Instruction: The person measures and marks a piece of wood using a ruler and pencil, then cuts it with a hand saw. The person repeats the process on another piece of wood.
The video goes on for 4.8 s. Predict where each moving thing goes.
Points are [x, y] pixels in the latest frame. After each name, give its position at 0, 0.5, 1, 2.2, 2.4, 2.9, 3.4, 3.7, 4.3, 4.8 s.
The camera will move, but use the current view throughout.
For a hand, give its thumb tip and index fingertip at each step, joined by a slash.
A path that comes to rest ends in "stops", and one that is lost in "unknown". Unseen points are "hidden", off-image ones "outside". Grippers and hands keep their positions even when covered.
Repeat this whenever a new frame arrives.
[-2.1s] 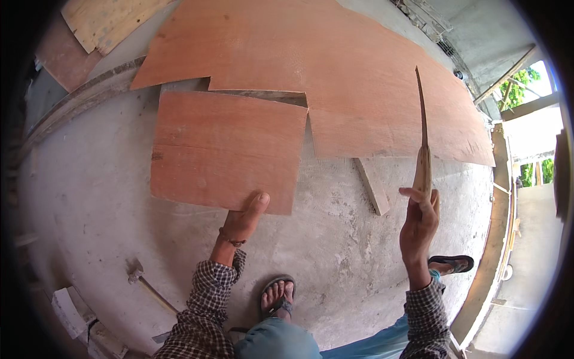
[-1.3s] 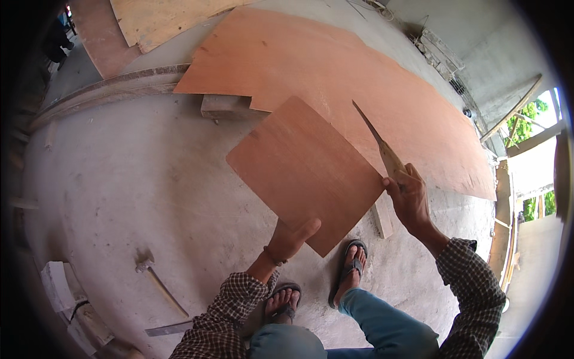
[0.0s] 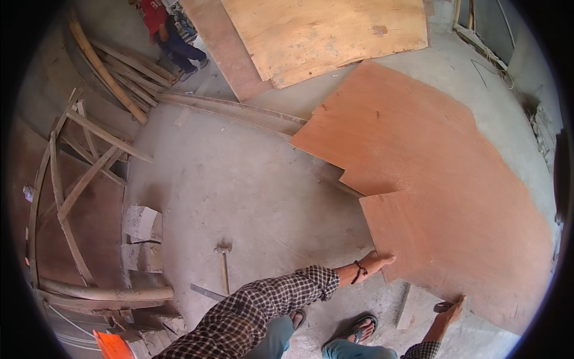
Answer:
small rectangular plywood piece: [396, 232] [503, 145] hidden outside outside outside outside outside outside outside
large reddish notched plywood sheet: [439, 180] [537, 137] hidden outside outside outside [357, 37] stops
hand saw with wooden handle: [446, 307] hidden hidden hidden hidden outside outside [478, 35] outside outside
left hand: [396, 257]/[392, 255] [551, 218]/[511, 220] unknown

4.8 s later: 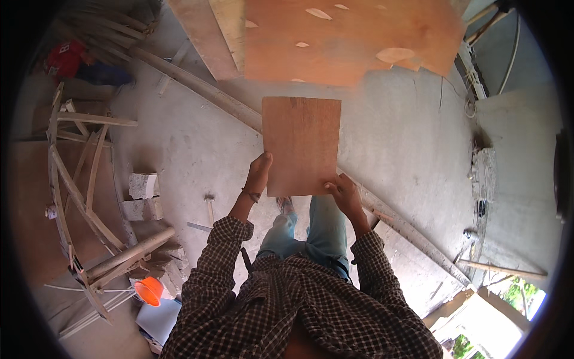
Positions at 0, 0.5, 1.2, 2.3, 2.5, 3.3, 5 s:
small rectangular plywood piece: [301, 145] [313, 200] [292, 188] [285, 172] [285, 172] [285, 172] [278, 150]
hand saw with wooden handle: [341, 182] [335, 229] [341, 231] [323, 198] stops
steel try square with red handle: [202, 228] [202, 228] [202, 228] [202, 228] [202, 228] [208, 222] [321, 181]
left hand: [269, 153]/[277, 153] [290, 198]/[289, 199] [279, 177]/[276, 180] [255, 185]/[255, 186] [214, 210]/[215, 214] [172, 231]/[172, 234] [263, 136]/[259, 138]
right hand: [325, 185]/[328, 179] [323, 237]/[329, 237] [326, 242]/[328, 236] [311, 198]/[313, 197] [301, 191]/[307, 189] [213, 225]/[212, 226] [309, 193]/[313, 185]

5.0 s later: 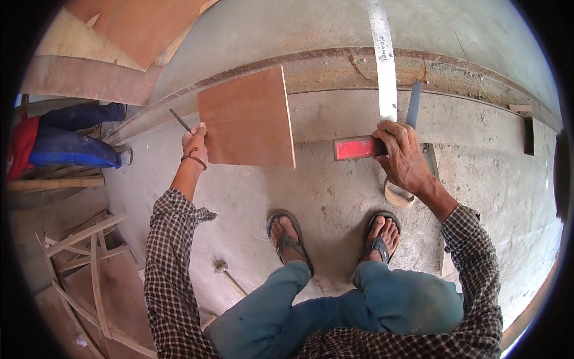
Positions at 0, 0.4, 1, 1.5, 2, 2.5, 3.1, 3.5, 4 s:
small rectangular plywood piece: [247, 120] [276, 108] [283, 110] [274, 113] [296, 125] [284, 119] [282, 111] [279, 99] [279, 99]
steel try square with red handle: [387, 94] [382, 108] [329, 114] [366, 100] [375, 115] [316, 102] [307, 106] [297, 106] [308, 103]
black pencil: [183, 123] [206, 98] [221, 99] [222, 64] [334, 71] [228, 158] [216, 143] [309, 139] [355, 106]
left hand: [205, 122]/[200, 131] [228, 103]/[218, 113] [239, 110]/[231, 119] [240, 77]/[226, 85] [317, 70]/[312, 69] [245, 158]/[239, 169] [240, 138]/[233, 151] [308, 162]/[299, 158] [259, 165]/[250, 161]
right hand: [379, 160]/[376, 131] [383, 176]/[377, 148] [329, 174]/[324, 149] [377, 168]/[364, 142] [383, 185]/[372, 160] [346, 157]/[330, 138] [366, 127]/[346, 122] [331, 140]/[311, 131] [347, 126]/[352, 104]

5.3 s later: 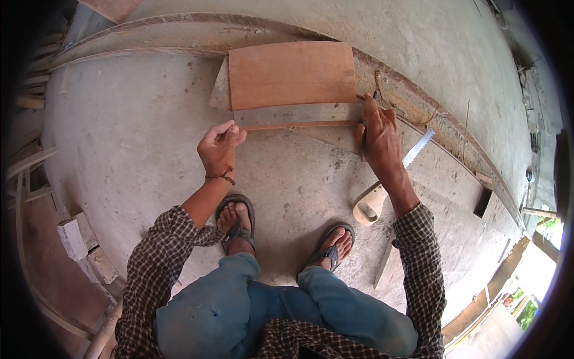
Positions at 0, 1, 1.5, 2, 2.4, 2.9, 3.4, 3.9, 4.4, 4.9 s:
black pencil: [366, 121] [371, 122] [375, 127] [379, 120] [379, 146] [350, 123] [389, 113] [373, 136] [369, 138] [376, 141]
right hand: [364, 123]/[368, 97] [363, 124]/[368, 105] [362, 124]/[373, 114] [365, 115]/[377, 108] [357, 126]/[354, 120] [370, 114]/[366, 104] [384, 113]/[373, 118] [366, 124]/[357, 125] [358, 128]/[355, 127] [369, 129]/[364, 128]

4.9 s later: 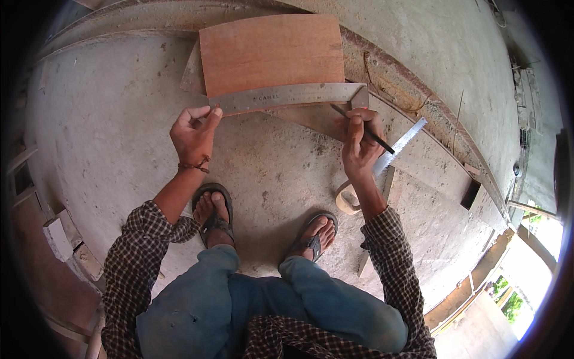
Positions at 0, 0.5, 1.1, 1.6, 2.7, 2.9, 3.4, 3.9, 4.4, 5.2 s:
small rectangular plywood piece: [272, 60] [272, 60] [272, 60] [272, 60] [272, 60] [272, 60] [272, 60] [272, 60] [272, 60] [264, 78]
steel try square with red handle: [302, 92] [303, 94] [293, 61] [284, 48] [287, 45] [287, 44] [287, 44] [287, 44] [287, 42] [324, 94]
black pencil: [363, 128] [373, 113] [369, 79] [358, 62] [344, 89] [336, 73] [329, 67] [329, 68] [357, 55] [349, 152]
left hand: [217, 110]/[209, 109] [217, 114]/[208, 113] [204, 115]/[193, 112] [200, 65]/[191, 59] [198, 67]/[190, 62] [200, 65]/[190, 62] [199, 66]/[191, 61] [199, 66]/[189, 62] [198, 65]/[189, 62] [251, 91]/[238, 61]
right hand: [356, 115]/[350, 114] [352, 116]/[367, 111] [349, 86]/[362, 83] [336, 69]/[348, 67] [327, 62]/[332, 47] [321, 61]/[318, 56] [317, 59]/[318, 57] [316, 59]/[318, 57] [335, 49]/[349, 47] [340, 133]/[358, 139]

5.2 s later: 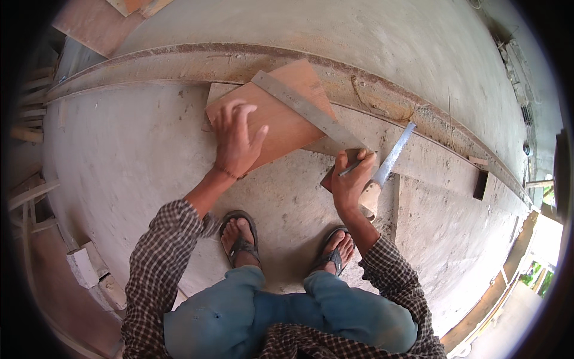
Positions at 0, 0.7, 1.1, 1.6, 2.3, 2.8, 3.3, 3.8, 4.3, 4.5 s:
steel try square with red handle: [323, 121] [295, 126] [296, 121] [296, 121] [296, 121] [297, 117] stops
black pencil: [352, 167] [325, 185] [327, 181] [326, 181] [327, 183] [345, 116] [309, 78] [309, 76] [322, 98] [331, 115]
left hand: [262, 127]/[248, 103] [288, 116]/[272, 78] [289, 118]/[275, 79] [289, 119]/[276, 78] [289, 119]/[272, 78] [291, 117]/[273, 76] stops
right hand: [342, 152]/[358, 155] [312, 164]/[322, 174] [315, 159]/[324, 168] [315, 158]/[322, 168] [317, 163]/[325, 173] [345, 99]/[328, 100] [300, 64]/[298, 73] [295, 62]/[296, 72] [307, 82]/[314, 94] [314, 100]/[322, 111]

